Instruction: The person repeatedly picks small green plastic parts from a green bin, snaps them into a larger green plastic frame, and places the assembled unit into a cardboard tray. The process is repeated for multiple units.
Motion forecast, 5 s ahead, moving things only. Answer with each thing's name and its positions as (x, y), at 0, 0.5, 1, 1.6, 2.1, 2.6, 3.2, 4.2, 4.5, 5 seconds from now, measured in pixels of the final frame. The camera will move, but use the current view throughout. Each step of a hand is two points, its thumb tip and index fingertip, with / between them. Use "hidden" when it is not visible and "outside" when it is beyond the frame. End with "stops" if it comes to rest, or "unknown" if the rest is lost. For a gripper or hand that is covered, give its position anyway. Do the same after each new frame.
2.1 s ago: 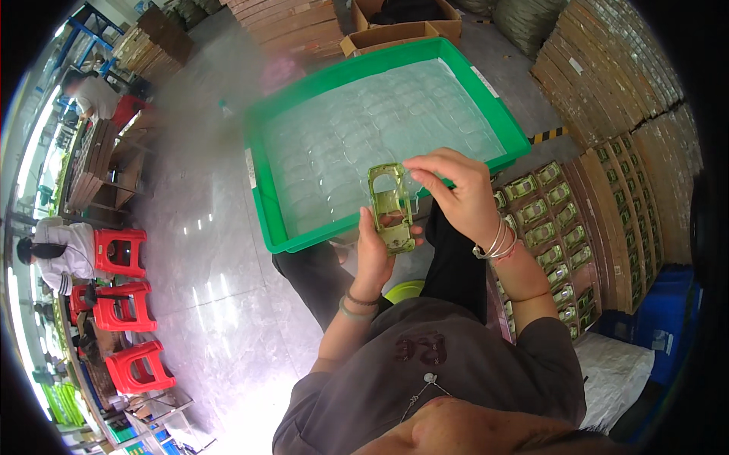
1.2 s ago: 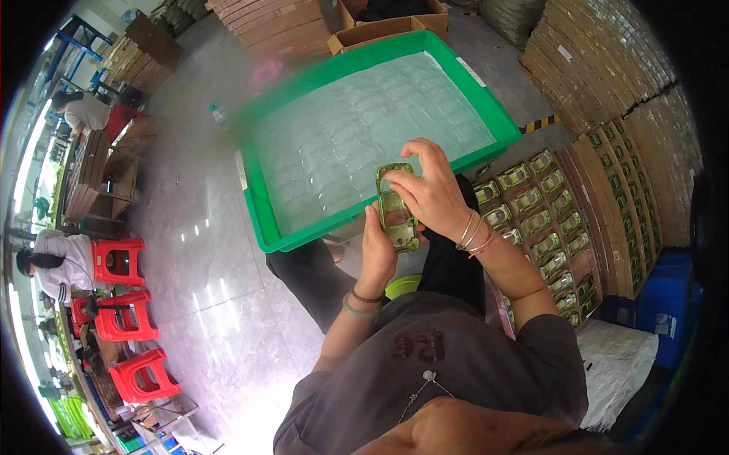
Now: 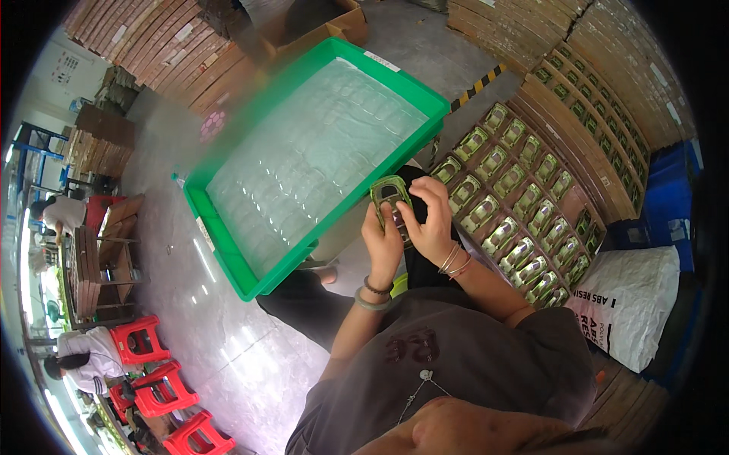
green toy car shell: (392, 208) (397, 210) (432, 200) (565, 213) (574, 203) stops
green toy car shell: (583, 222) (583, 222) (583, 222) (583, 222) (581, 219) (472, 198) (328, 256) (311, 222) (319, 225) (334, 224)
clear plastic window insert: (391, 204) (395, 206) (418, 200) hidden hidden hidden hidden hidden hidden hidden
clear plastic window insert: hidden hidden hidden hidden hidden hidden (333, 121) (311, 137) (303, 207) (324, 215)
left hand: (387, 202)/(392, 201) (390, 205)/(396, 200) (412, 201)/(415, 199) (431, 226)/(432, 224) (395, 229)/(397, 227) (431, 239)/(411, 194) (340, 258)/(342, 243) (300, 225)/(332, 213) (294, 234)/(333, 213) (303, 233)/(339, 213)
right hand: (403, 200)/(407, 187) (402, 202)/(400, 190) (421, 199)/(427, 203) (555, 217)/(551, 224) (569, 220)/(577, 225) (481, 189)/(471, 173) (344, 126)/(341, 124) (321, 119)/(308, 110) (315, 201)/(304, 194) (335, 216)/(316, 212)

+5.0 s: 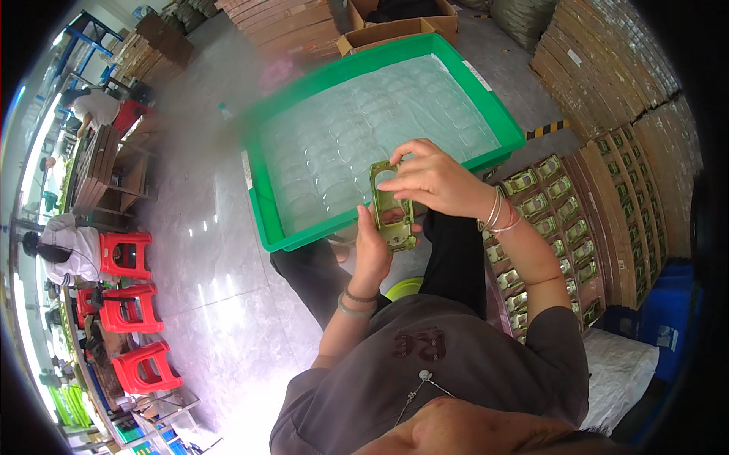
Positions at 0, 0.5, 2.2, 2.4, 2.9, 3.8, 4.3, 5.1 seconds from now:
green toy car shell: (393, 206) (402, 206) (454, 211) (460, 210) (501, 223) (592, 291) stops
green toy car shell: (592, 312) (592, 312) (592, 312) (592, 312) (592, 312) (594, 309) (565, 237) (378, 218)
clear plastic window insert: (391, 193) (400, 200) (452, 207) (458, 206) (498, 218) hidden hidden hidden
left hand: (357, 203)/(395, 198) (369, 202)/(404, 196) (446, 205)/(448, 210) (454, 205)/(456, 208) (500, 223)/(495, 227) (473, 247)/(472, 245) (493, 256)/(489, 210) (358, 225)/(386, 224)
right hand: (399, 199)/(384, 188) (400, 186)/(394, 172) (460, 208)/(465, 190) (469, 205)/(478, 195) (499, 229)/(501, 230) (580, 310)/(584, 315) (560, 253)/(566, 241) (413, 98)/(411, 90)

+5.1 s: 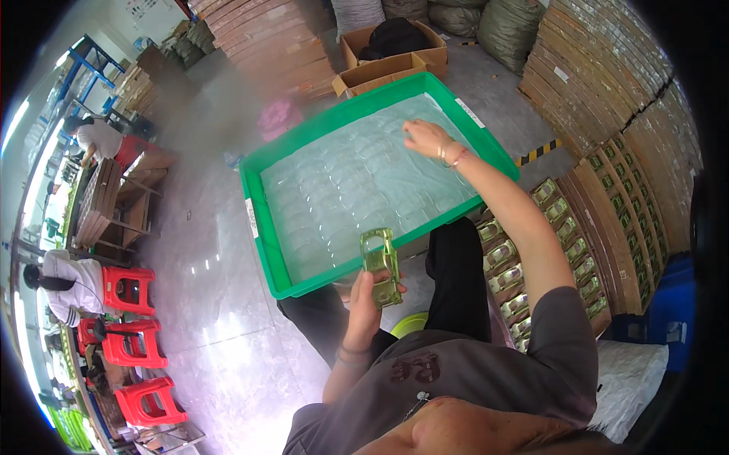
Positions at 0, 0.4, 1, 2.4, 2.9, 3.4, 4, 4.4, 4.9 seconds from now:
green toy car shell: (382, 267) (391, 249) (415, 257) (467, 257) (547, 287) (595, 320) hidden hidden hidden
cardboard tray of car shells: (624, 216) (624, 216) (624, 216) (624, 216) (624, 216) (624, 216) (626, 217) (600, 250) (568, 268)
clear plastic window insert: (407, 133) (410, 217) (410, 243) (444, 250) hidden hidden hidden hidden hidden
left hand: (362, 271)/(389, 268) (368, 247)/(402, 242) (381, 252)/(419, 251) (437, 248)/(441, 247) (491, 283)/(489, 274) (465, 285)/(463, 281) (447, 282)/(447, 280) (448, 284)/(449, 282) (430, 280)/(434, 279)
right hand: (409, 140)/(406, 132) (422, 214)/(411, 201) (411, 232)/(402, 226) (445, 249)/(451, 251) (528, 291)/(526, 290) (600, 313)/(604, 316) (618, 246)/(619, 241) (565, 287)/(570, 282) (524, 323)/(529, 321)

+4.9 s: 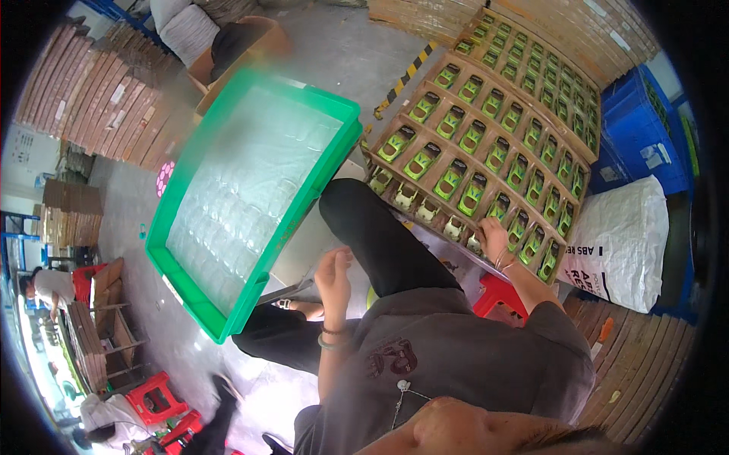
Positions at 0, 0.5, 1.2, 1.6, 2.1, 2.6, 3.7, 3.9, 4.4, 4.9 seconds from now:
cardboard tray of car shells: (487, 159) (486, 177) (452, 178) stops
green toy car shell: (396, 142) (396, 142) hidden hidden (390, 158) (305, 282) (294, 275) (289, 283) (281, 296) (253, 291)
clear plastic window insert: hidden hidden hidden hidden hidden hidden hidden hidden (275, 171) (255, 146)
left hand: (340, 253)/(347, 249) (347, 250)/(353, 246) (326, 263)/(327, 256) (318, 270)/(321, 264) (315, 270)/(317, 262) (323, 251)/(354, 234) (295, 267)/(323, 247) (295, 273)/(320, 253) (290, 280)/(306, 260) (261, 275)/(281, 249)
right hand: (480, 233)/(483, 229) (494, 253)/(495, 247) (392, 157)/(386, 153) (389, 167)/(381, 159) (398, 151)/(392, 140) (326, 220)/(315, 214) (327, 156)/(316, 154) (293, 176)/(287, 177) (290, 171)/(281, 171) (259, 147)/(252, 140)

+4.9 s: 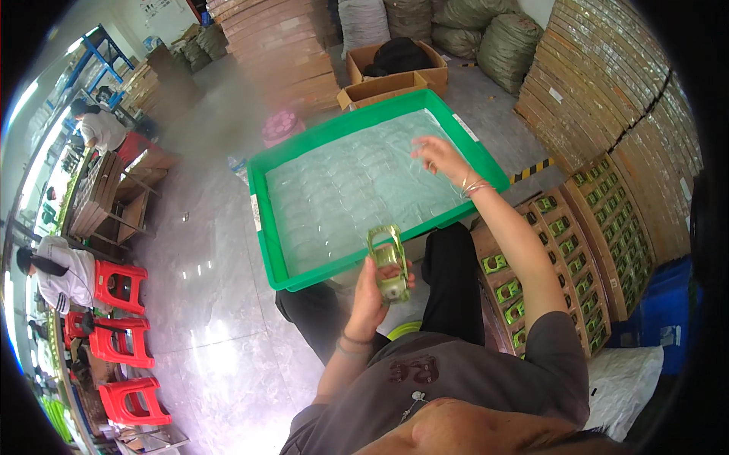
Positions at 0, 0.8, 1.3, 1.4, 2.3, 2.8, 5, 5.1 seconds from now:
green toy car shell: (388, 264) (392, 253) (400, 259) (400, 260) (403, 260) (414, 256) hidden hidden
green toy car shell: hidden (497, 260) (497, 260) (497, 260) (497, 260) (497, 260) (379, 272) (375, 271)
clear plastic window insert: (413, 156) (395, 238) (397, 255) (398, 256) (402, 255) (414, 252) hidden hidden
left hand: (368, 257)/(391, 248) (364, 247)/(400, 241) (372, 249)/(403, 245) (373, 250)/(402, 248) (399, 251)/(406, 248) (407, 249)/(411, 251) (381, 285)/(387, 272) (379, 285)/(384, 271)
right hand: (418, 159)/(412, 149) (409, 227)/(410, 223) (405, 239)/(400, 233) (405, 240)/(400, 234) (411, 251)/(405, 235) (416, 251)/(420, 245) (388, 174)/(387, 162) (389, 174)/(389, 162)

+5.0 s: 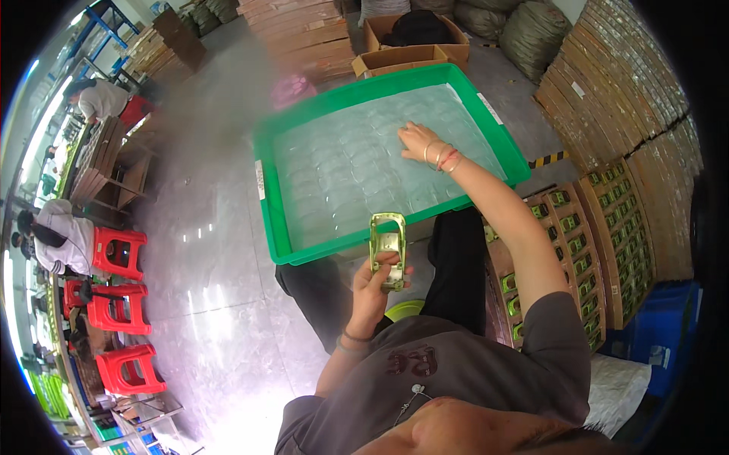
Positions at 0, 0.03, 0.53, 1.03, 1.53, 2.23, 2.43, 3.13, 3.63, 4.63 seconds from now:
green toy car shell: (388, 251) (385, 250) (392, 223) (409, 228) (418, 232) (440, 239) (448, 239) (501, 243) (505, 249) hidden
green toy car shell: (518, 279) (518, 279) (518, 279) (518, 279) (518, 279) (518, 279) (518, 279) (518, 279) (517, 280) (366, 255)
clear plastic window insert: (403, 136) (404, 139) (427, 183) (412, 217) (418, 226) (442, 235) (451, 235) hidden hidden hidden
left hand: (389, 265)/(397, 251) (387, 264)/(394, 250) (373, 232)/(389, 216) (383, 241)/(401, 219) (391, 241)/(410, 222) (432, 233)/(433, 237) (444, 232)/(446, 233) (460, 254)/(456, 238) (436, 262)/(438, 257) (368, 263)/(376, 253)
right hand: (403, 147)/(403, 134) (404, 147)/(405, 134) (446, 173)/(439, 173) (423, 217)/(415, 206) (424, 209)/(419, 202) (447, 233)/(457, 208) (450, 234)/(456, 232) (502, 243)/(504, 243) (505, 284)/(515, 278) (402, 137)/(397, 136)

